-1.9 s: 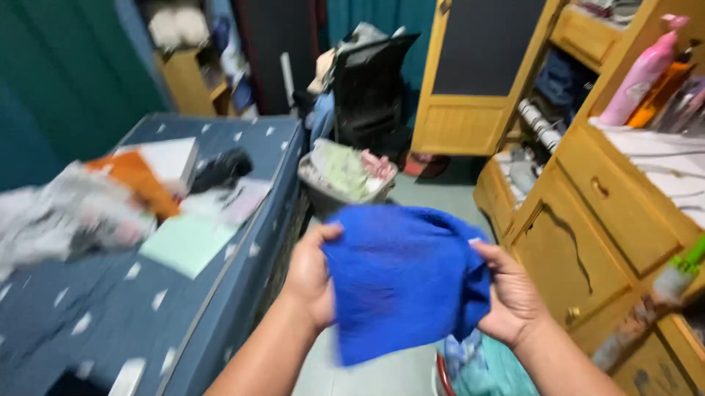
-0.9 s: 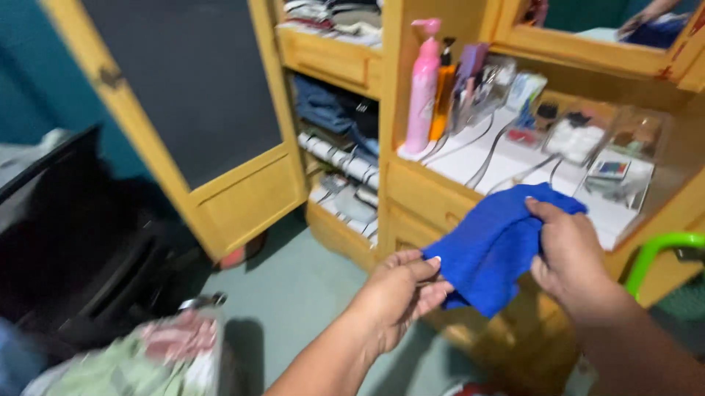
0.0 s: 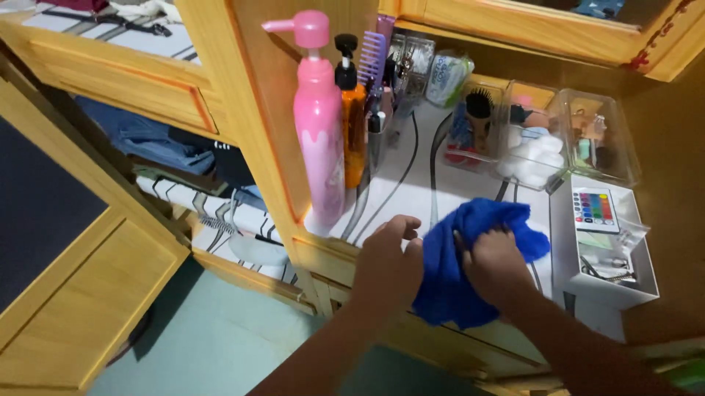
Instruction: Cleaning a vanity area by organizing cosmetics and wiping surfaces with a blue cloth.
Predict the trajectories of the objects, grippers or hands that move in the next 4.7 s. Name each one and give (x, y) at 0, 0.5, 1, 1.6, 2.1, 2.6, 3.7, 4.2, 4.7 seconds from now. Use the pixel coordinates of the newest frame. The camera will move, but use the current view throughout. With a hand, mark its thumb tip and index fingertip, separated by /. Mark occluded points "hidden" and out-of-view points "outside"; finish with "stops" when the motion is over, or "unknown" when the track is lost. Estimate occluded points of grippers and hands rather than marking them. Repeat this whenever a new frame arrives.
blue cloth: (468, 259) (454, 263) (467, 271) (485, 272) (477, 221) (493, 254) (445, 225) (418, 257) (454, 302)
left hand: (415, 239)/(415, 223) (402, 246)/(400, 227) (409, 228)/(424, 263) (398, 203)/(405, 212) (401, 182)/(383, 125) (398, 196)/(378, 194) (378, 232)/(362, 209) (394, 238)/(384, 217) (418, 255)/(410, 246)
right hand: (459, 245)/(476, 252) (436, 239)/(474, 245) (542, 236)/(492, 223) (581, 247)/(547, 240) (609, 229)/(605, 236) (616, 256)/(607, 207) (428, 237)/(419, 214) (409, 260)/(386, 226) (458, 288)/(465, 267)

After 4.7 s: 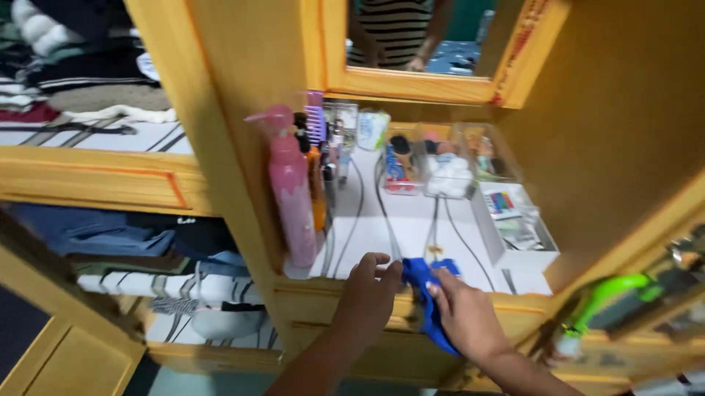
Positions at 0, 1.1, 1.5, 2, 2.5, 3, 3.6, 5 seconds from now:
blue cloth: (433, 297) (630, 383) outside outside outside outside outside (394, 285)
left hand: (397, 264)/(387, 261) (595, 344)/(629, 325) outside outside outside outside outside outside
right hand: (432, 287)/(433, 269) outside/(614, 331) outside outside/(678, 335) outside outside outside (370, 307)/(357, 278)

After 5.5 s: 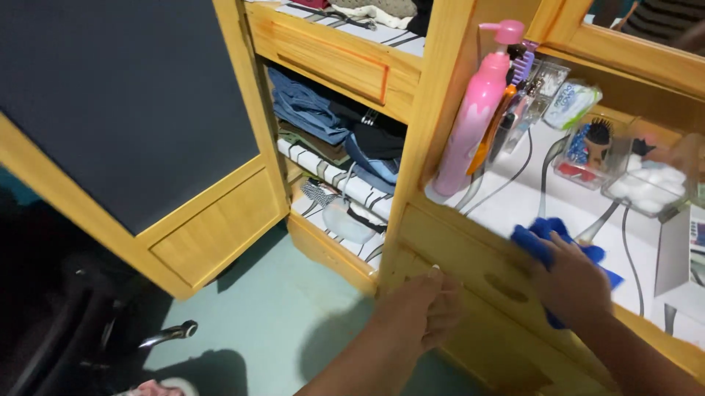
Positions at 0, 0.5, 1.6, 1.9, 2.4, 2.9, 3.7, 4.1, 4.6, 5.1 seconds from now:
blue cloth: (562, 259) (527, 173) (576, 226) (553, 193) (601, 256) outside hidden hidden hidden hidden
left hand: (433, 274)/(456, 291) (494, 210)/(491, 219) (512, 226)/(494, 200) (521, 234)/(496, 198) (518, 254)/(506, 210) outside unknown
right hand: (535, 265)/(544, 235) (512, 191)/(507, 166) (522, 229)/(544, 197) (523, 206)/(526, 178) (566, 267)/(580, 232) outside unknown

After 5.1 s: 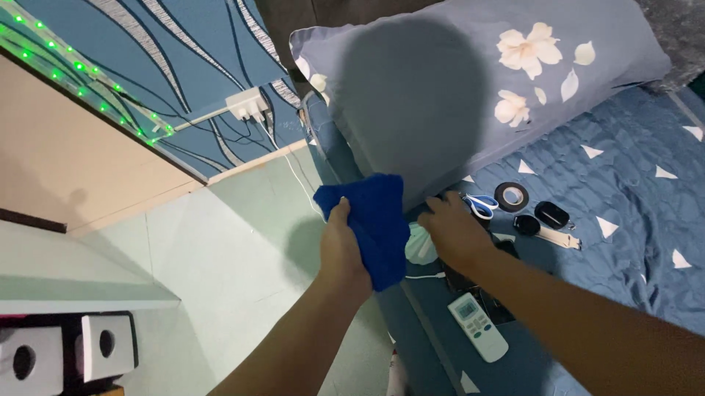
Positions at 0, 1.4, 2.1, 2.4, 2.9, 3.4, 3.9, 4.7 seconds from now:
blue cloth: (369, 225) outside outside outside outside hidden hidden hidden
light blue spray bottle with lilac trigger: (422, 242) outside outside outside outside outside outside outside
white door with metal knob: (72, 270) outside outside outside outside stops
left hand: (344, 200)/(354, 215) outside outside outside outside unknown
right hand: (445, 243)/(419, 218) outside outside outside outside unknown

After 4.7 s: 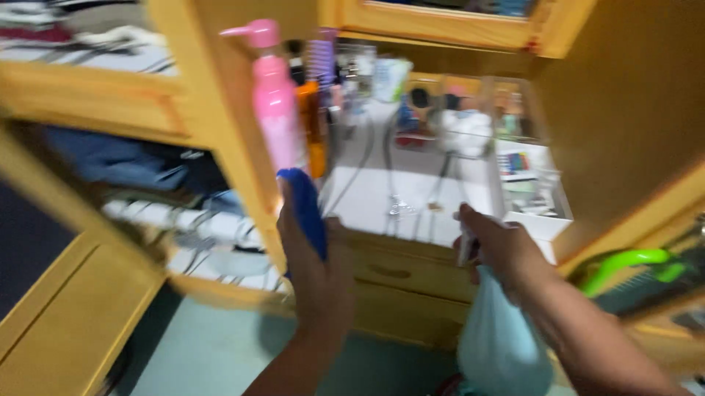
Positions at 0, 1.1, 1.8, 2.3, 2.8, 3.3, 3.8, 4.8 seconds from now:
blue cloth: (305, 215) (417, 209) (384, 213) (324, 217) (419, 207) (472, 250) outside outside
light blue spray bottle with lilac trigger: (498, 330) (480, 300) (479, 312) (449, 308) (479, 341) (492, 365) outside hidden
left hand: (331, 218)/(283, 181) (453, 242)/(463, 207) (426, 251)/(437, 217) (366, 230)/(356, 192) (474, 229)/(474, 205) (461, 174)/(509, 210) outside outside
right hand: (464, 210)/(457, 242) (485, 200)/(463, 230) (489, 197)/(466, 233) (441, 203)/(430, 238) (545, 243)/(507, 251) (594, 254)/(499, 259) outside unknown

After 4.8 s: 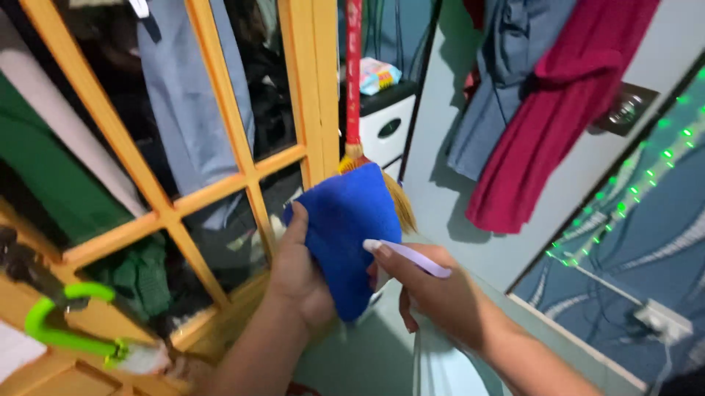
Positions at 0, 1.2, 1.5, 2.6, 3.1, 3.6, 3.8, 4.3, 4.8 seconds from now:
blue cloth: (347, 233) (337, 157) (261, 358) outside outside outside outside outside outside
light blue spray bottle with lilac trigger: (441, 352) (433, 159) (413, 303) outside outside outside hidden hidden hidden
left hand: (293, 204)/(354, 205) (301, 149)/(324, 134) outside/(221, 323) outside outside outside outside outside unknown
right hand: (381, 246)/(370, 274) (372, 166)/(373, 185) (325, 322)/(319, 338) outside outside outside outside outside outside

